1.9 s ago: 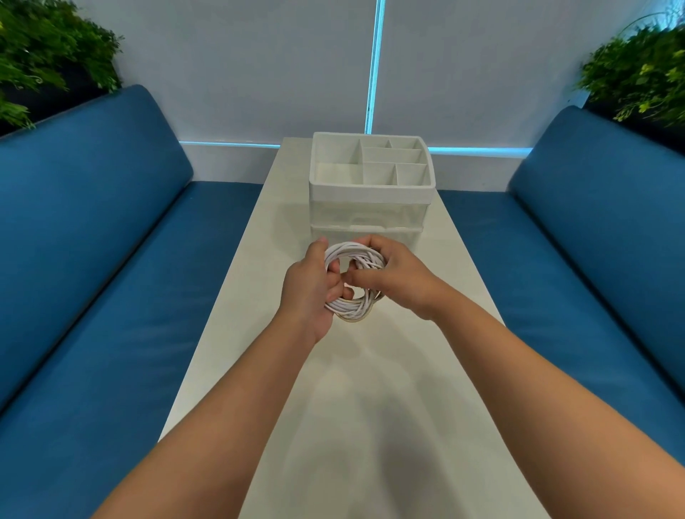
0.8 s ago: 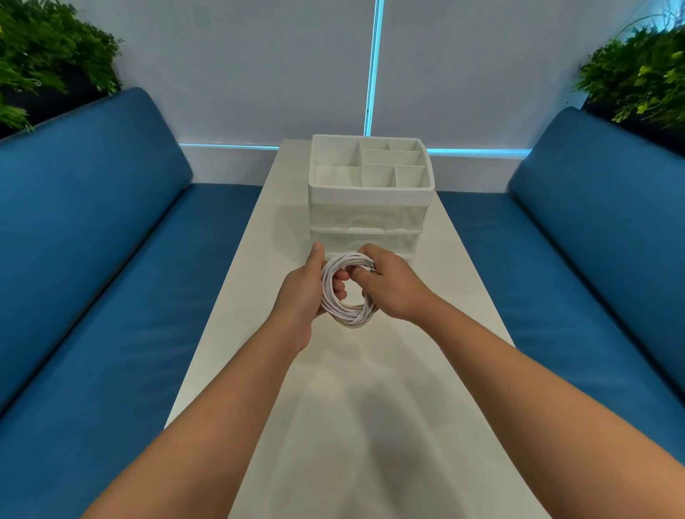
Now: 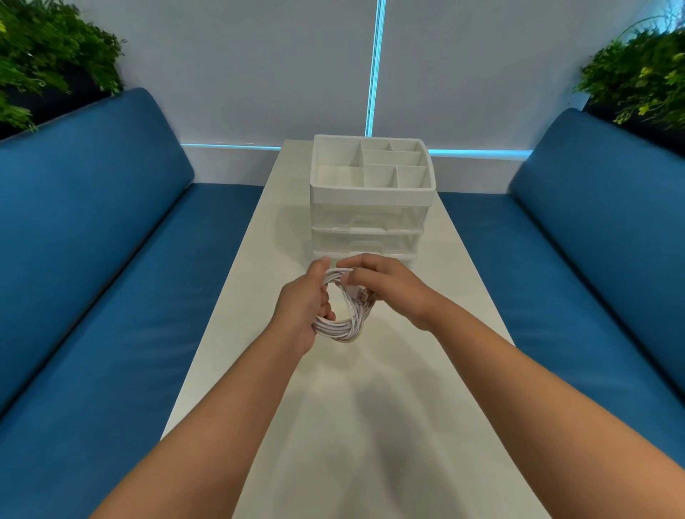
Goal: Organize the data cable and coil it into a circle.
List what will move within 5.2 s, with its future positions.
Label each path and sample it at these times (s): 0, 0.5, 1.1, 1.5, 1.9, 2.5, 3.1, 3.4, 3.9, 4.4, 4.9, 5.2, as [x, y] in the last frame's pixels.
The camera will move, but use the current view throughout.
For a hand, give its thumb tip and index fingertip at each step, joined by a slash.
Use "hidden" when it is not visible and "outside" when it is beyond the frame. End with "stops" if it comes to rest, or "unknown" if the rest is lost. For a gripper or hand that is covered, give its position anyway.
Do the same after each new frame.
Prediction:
coiled white data cable: [342, 304] [349, 288] [366, 335] [367, 360] [355, 350] [352, 324] [340, 310] [339, 307] [342, 305] [336, 308] [343, 316] [345, 315]
left hand: [329, 258]/[333, 285] [369, 274]/[344, 291] [357, 264]/[348, 271] [384, 293]/[390, 339] [367, 283]/[369, 322] [352, 273]/[360, 285] [325, 265]/[333, 278] [323, 264]/[332, 276] [333, 260]/[335, 268] [321, 259]/[326, 269] [340, 269]/[336, 279] [339, 271]/[337, 282]
right hand: [340, 276]/[335, 267] [376, 252]/[350, 302] [359, 316]/[341, 308] [356, 346]/[351, 349] [340, 334]/[344, 323] [376, 273]/[371, 266] [366, 301]/[358, 298] [371, 279]/[362, 279] [364, 271]/[356, 274] [348, 288]/[346, 289] [350, 314]/[349, 296] [347, 302]/[349, 297]

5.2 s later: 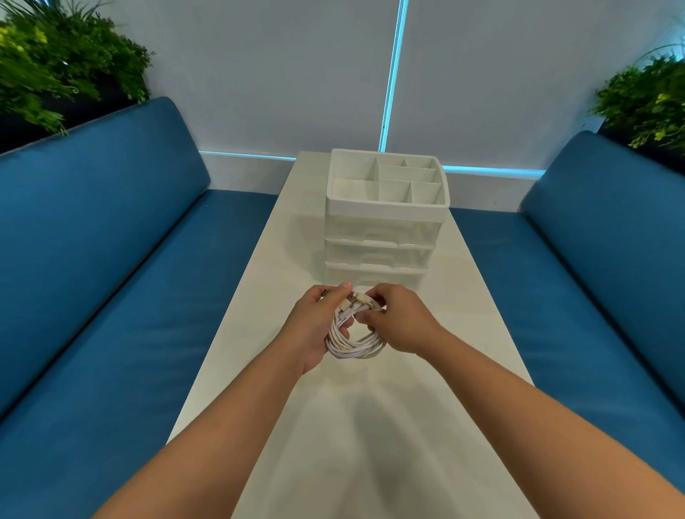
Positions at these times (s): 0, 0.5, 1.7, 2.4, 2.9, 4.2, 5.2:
coiled white data cable: [356, 326] [358, 320] [356, 328] [359, 324] [353, 316] [372, 310] [348, 303]
left hand: [352, 283]/[350, 293] [339, 278]/[344, 290] [343, 283]/[342, 289] [342, 271]/[343, 288] [334, 271]/[333, 282] [341, 280]/[357, 297] [336, 273]/[358, 286]
right hand: [359, 314]/[361, 309] [365, 297]/[359, 286] [352, 308]/[349, 291] [355, 310]/[352, 297] [361, 278]/[347, 281] [360, 271]/[356, 285] [351, 305]/[349, 272]

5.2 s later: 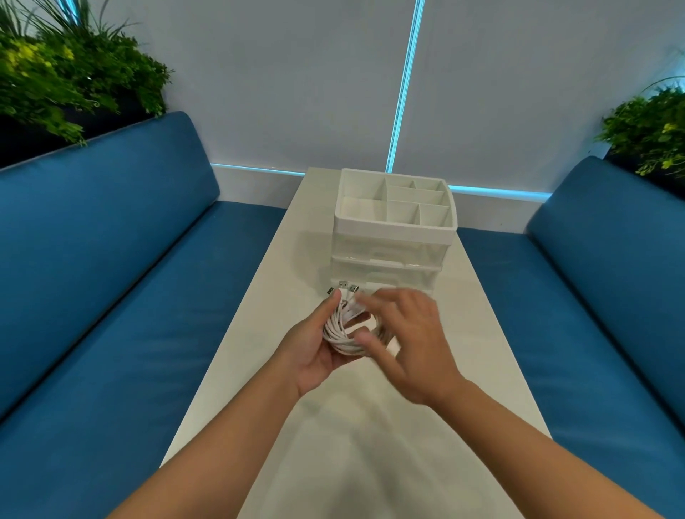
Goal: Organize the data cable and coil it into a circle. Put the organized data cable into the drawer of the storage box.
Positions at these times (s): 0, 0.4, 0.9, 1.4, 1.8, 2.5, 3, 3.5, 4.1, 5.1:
coiled white data cable: [353, 324] [369, 349] [382, 364] [380, 354] [349, 318] [341, 282] [349, 288] [355, 294] [398, 259] [392, 275]
clear plastic drawer: [383, 275] [383, 275] [383, 275] [383, 275] [383, 275] [382, 276] [387, 293] [387, 299] stops
left hand: [342, 294]/[364, 307] [361, 309]/[371, 312] [375, 329]/[368, 308] [372, 340]/[368, 324] [336, 316]/[341, 313] [322, 290]/[326, 286] [323, 291]/[330, 285] [324, 290]/[331, 284] [376, 260]/[379, 265] [376, 275]/[370, 277]
right hand: [357, 328]/[356, 294] [366, 303]/[357, 323] [363, 316]/[361, 332] [372, 299]/[368, 320] [388, 292]/[379, 295] [387, 264]/[380, 274] [384, 297]/[381, 307] [384, 309]/[382, 317] [422, 285]/[422, 285] [374, 309]/[376, 269]

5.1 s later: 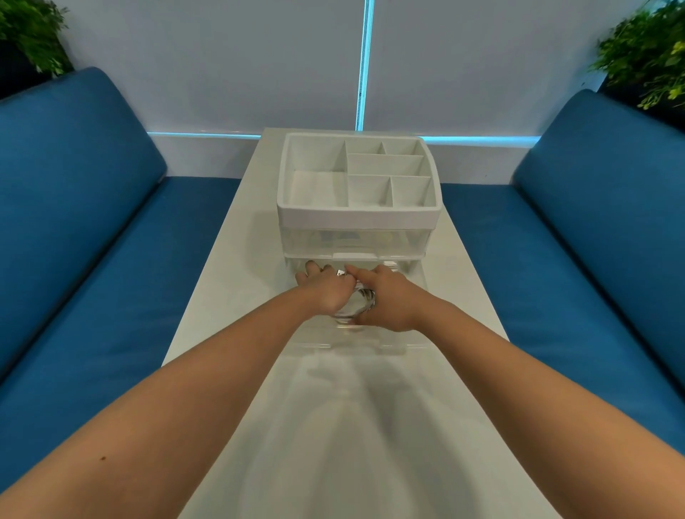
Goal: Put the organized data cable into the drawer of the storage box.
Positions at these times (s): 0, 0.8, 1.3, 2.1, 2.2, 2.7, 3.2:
coiled white data cable: [354, 297] [348, 304] [334, 299] [334, 299] [334, 299] hidden hidden
clear plastic drawer: [354, 316] [354, 316] [354, 316] [352, 284] [352, 281] [353, 273] [352, 273]
left hand: [342, 273]/[337, 273] [335, 278]/[322, 267] [352, 220]/[346, 187] [339, 207]/[346, 187] [339, 208]/[346, 188] [339, 209]/[345, 190] [339, 215]/[340, 188]
right hand: [342, 320]/[343, 265] [342, 315]/[348, 278] [389, 349]/[444, 304] [387, 279]/[419, 264] [387, 273]/[417, 259] [385, 261]/[410, 254] [400, 278]/[425, 261]

